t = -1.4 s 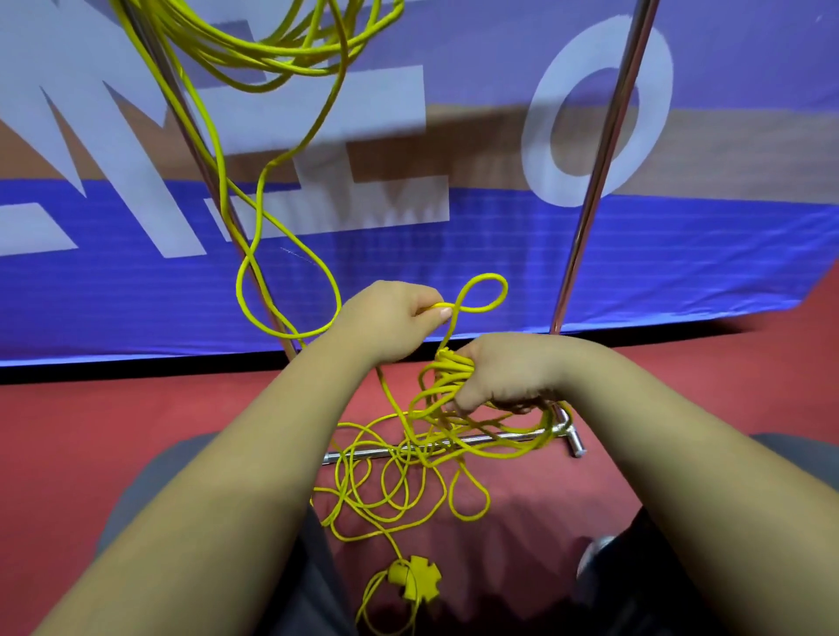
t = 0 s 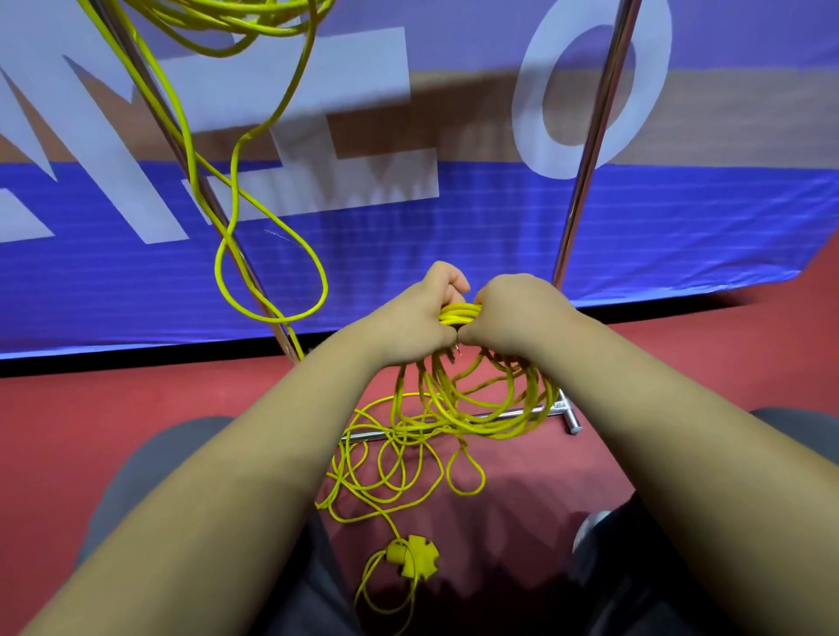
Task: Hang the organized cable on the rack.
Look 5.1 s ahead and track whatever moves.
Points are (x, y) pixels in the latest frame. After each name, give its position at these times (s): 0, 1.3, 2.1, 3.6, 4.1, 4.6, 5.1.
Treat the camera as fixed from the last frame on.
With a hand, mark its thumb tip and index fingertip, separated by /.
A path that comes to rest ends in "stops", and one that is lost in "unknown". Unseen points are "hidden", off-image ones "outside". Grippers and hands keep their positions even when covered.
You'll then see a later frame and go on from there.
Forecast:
yellow extension cable: (475, 374) (466, 276) (488, 280) (481, 295) (485, 283) (488, 291) (512, 304)
left hand: (452, 338)/(460, 296) (474, 417)/(444, 387) (465, 336)/(461, 352) (466, 405)/(451, 392) (402, 395)/(389, 395) (373, 491)/(379, 487) (353, 394)/(352, 403)
right hand: (461, 328)/(489, 325) (486, 230)/(484, 228) (513, 236)/(512, 237) (486, 257)/(483, 257) (489, 220)/(486, 230) (496, 212)/(495, 223) (478, 256)/(500, 263)

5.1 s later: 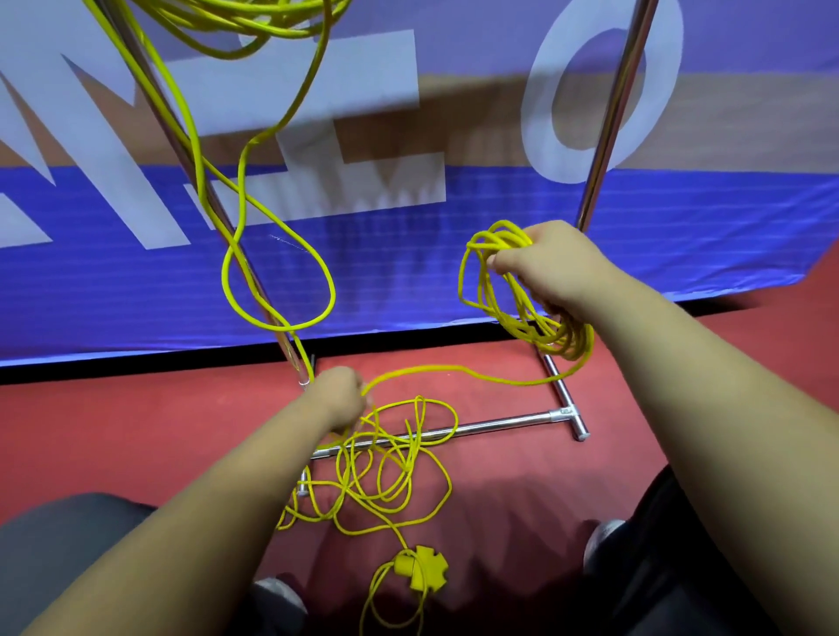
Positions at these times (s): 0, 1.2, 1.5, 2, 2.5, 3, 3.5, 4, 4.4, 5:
yellow extension cable: (527, 312) (463, 383) (459, 383) (450, 393) (454, 381) (437, 401) (481, 349) (484, 334) (480, 383) (492, 367)
left hand: (362, 403)/(361, 413) (406, 319)/(405, 271) (402, 327)/(402, 261) (405, 258)/(408, 262) (367, 235)/(361, 268) (352, 246)/(353, 272) (359, 356)/(392, 361) (400, 391)/(401, 394) (360, 344)/(394, 331) (416, 312)/(440, 314)
right hand: (494, 264)/(517, 271) (430, 347)/(427, 344) (429, 350)/(421, 341) (413, 321)/(400, 333) (410, 346)/(414, 341) (416, 336)/(390, 351) (443, 303)/(458, 292) (461, 294)/(454, 282) (461, 373)/(456, 364) (474, 340)/(472, 336)

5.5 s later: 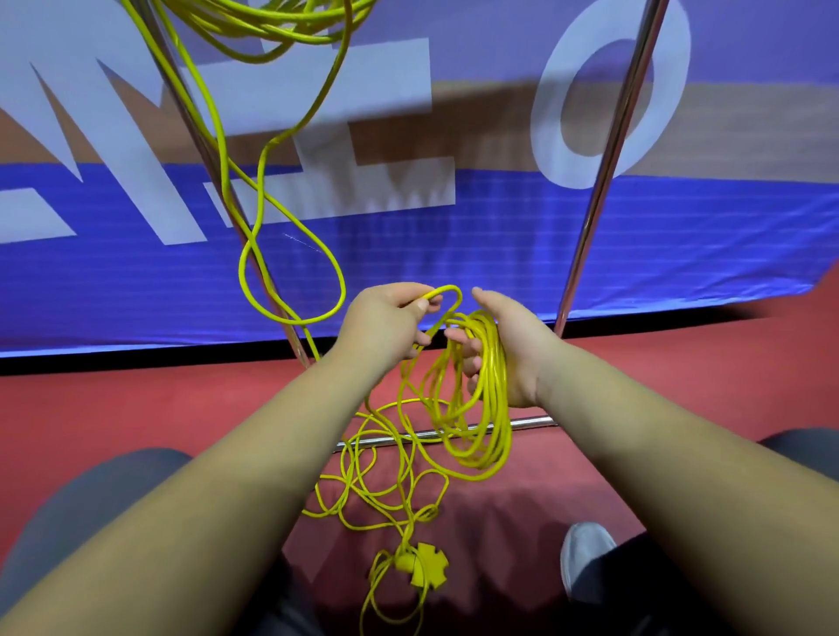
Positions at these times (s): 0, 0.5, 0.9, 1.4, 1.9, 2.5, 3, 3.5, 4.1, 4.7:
yellow extension cable: (482, 393) (491, 309) (498, 313) (496, 325) (502, 353) (528, 389) (503, 403) (500, 410) (473, 395) (482, 400)
left hand: (422, 297)/(439, 295) (442, 371)/(457, 369) (427, 495)/(457, 505) (403, 499)/(415, 509) (387, 312)/(406, 295) (397, 295)/(422, 293) (399, 295)/(415, 304) (425, 313)/(443, 310) (394, 319)/(410, 315) (442, 339)/(451, 321)
right hand: (467, 296)/(447, 340) (484, 253)/(475, 264) (502, 244)/(488, 236) (506, 238)/(499, 239) (475, 287)/(474, 303) (484, 346)/(485, 354) (455, 369)/(468, 369) (443, 322)/(454, 372) (438, 344)/(456, 354) (452, 357)/(462, 370)

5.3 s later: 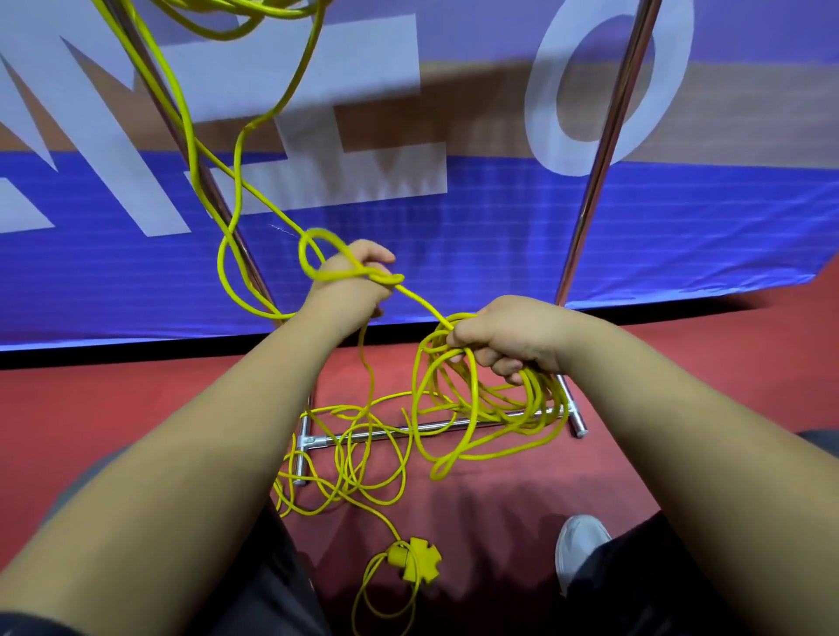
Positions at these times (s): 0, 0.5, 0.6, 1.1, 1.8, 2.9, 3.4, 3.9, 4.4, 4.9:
yellow extension cable: (485, 396) (565, 398) (562, 392) (476, 330) (512, 371) (502, 368) (479, 402) (511, 405) (498, 421) (485, 387)
left hand: (386, 285)/(391, 263) (296, 270)/(306, 259) (310, 285)/(328, 281) (416, 394)/(393, 363) (377, 292)/(364, 300) (340, 316)/(375, 290) (407, 312)/(434, 317) (351, 276)/(348, 291) (410, 309)/(382, 326) (429, 328)/(385, 313)
right hand: (452, 341)/(455, 360) (542, 334)/(531, 356) (543, 322)/(534, 340) (470, 285)/(479, 296) (476, 339)/(503, 344) (481, 309)/(489, 318) (439, 335)/(454, 344) (459, 354)/(466, 373) (449, 380)/(462, 388) (445, 338)/(455, 348)

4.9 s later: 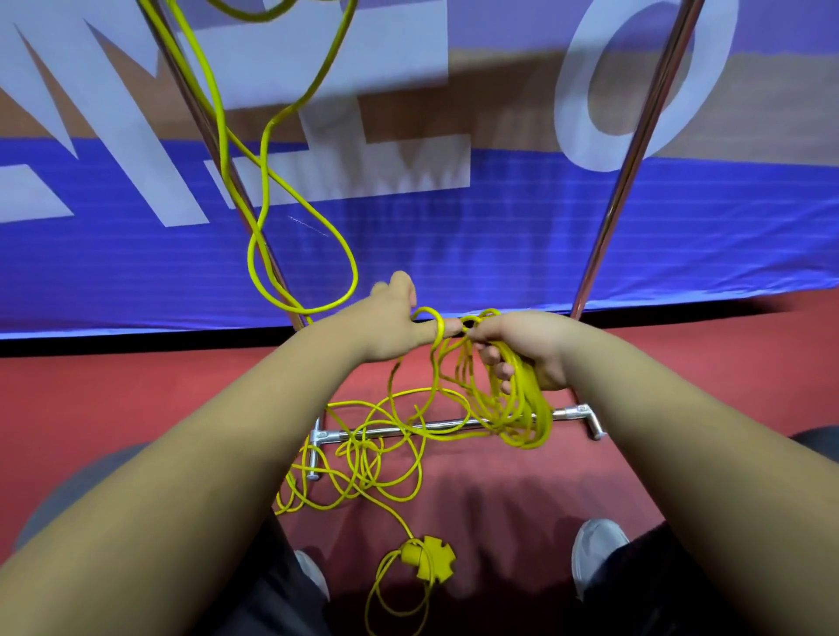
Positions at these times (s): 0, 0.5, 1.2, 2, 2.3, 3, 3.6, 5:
yellow extension cable: (511, 387) (473, 366) (486, 353) (499, 343) (503, 339) (521, 333) (499, 338) (538, 352)
left hand: (455, 326)/(409, 309) (469, 349)/(449, 301) (476, 408)/(481, 395) (439, 422)/(430, 407) (477, 378)/(454, 374) (397, 371)/(416, 364) (472, 361)/(457, 357) (425, 318)/(432, 332)
right hand: (470, 335)/(481, 346) (452, 295)/(440, 320) (466, 281)/(474, 288) (499, 253)/(494, 274) (497, 258)/(495, 277) (518, 267)/(514, 269) (490, 265)/(485, 270) (480, 289)/(508, 307)

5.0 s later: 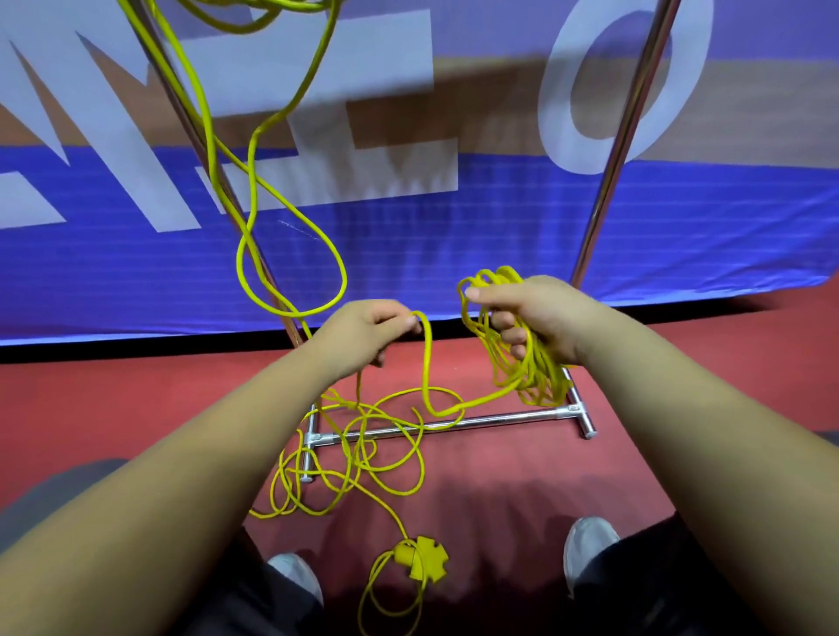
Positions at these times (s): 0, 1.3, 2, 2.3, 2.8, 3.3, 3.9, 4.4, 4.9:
yellow extension cable: (522, 351) (526, 373) (511, 413) (520, 400) (519, 402) (505, 371) (530, 360) (524, 328) (589, 305)
left hand: (412, 320)/(419, 333) (374, 348)/(400, 348) (405, 409)/(401, 394) (352, 353)/(372, 345) (366, 310)/(377, 308) (365, 306)/(366, 340) (368, 321)/(388, 330) (342, 334)/(334, 319) (333, 321)/(338, 314)
right hand: (464, 290)/(491, 308) (488, 336)/(488, 345) (441, 353)/(463, 378) (488, 367)/(486, 373) (487, 379)/(484, 385) (471, 356)/(468, 359) (506, 336)/(520, 320) (504, 300)/(518, 296) (573, 298)/(577, 290)

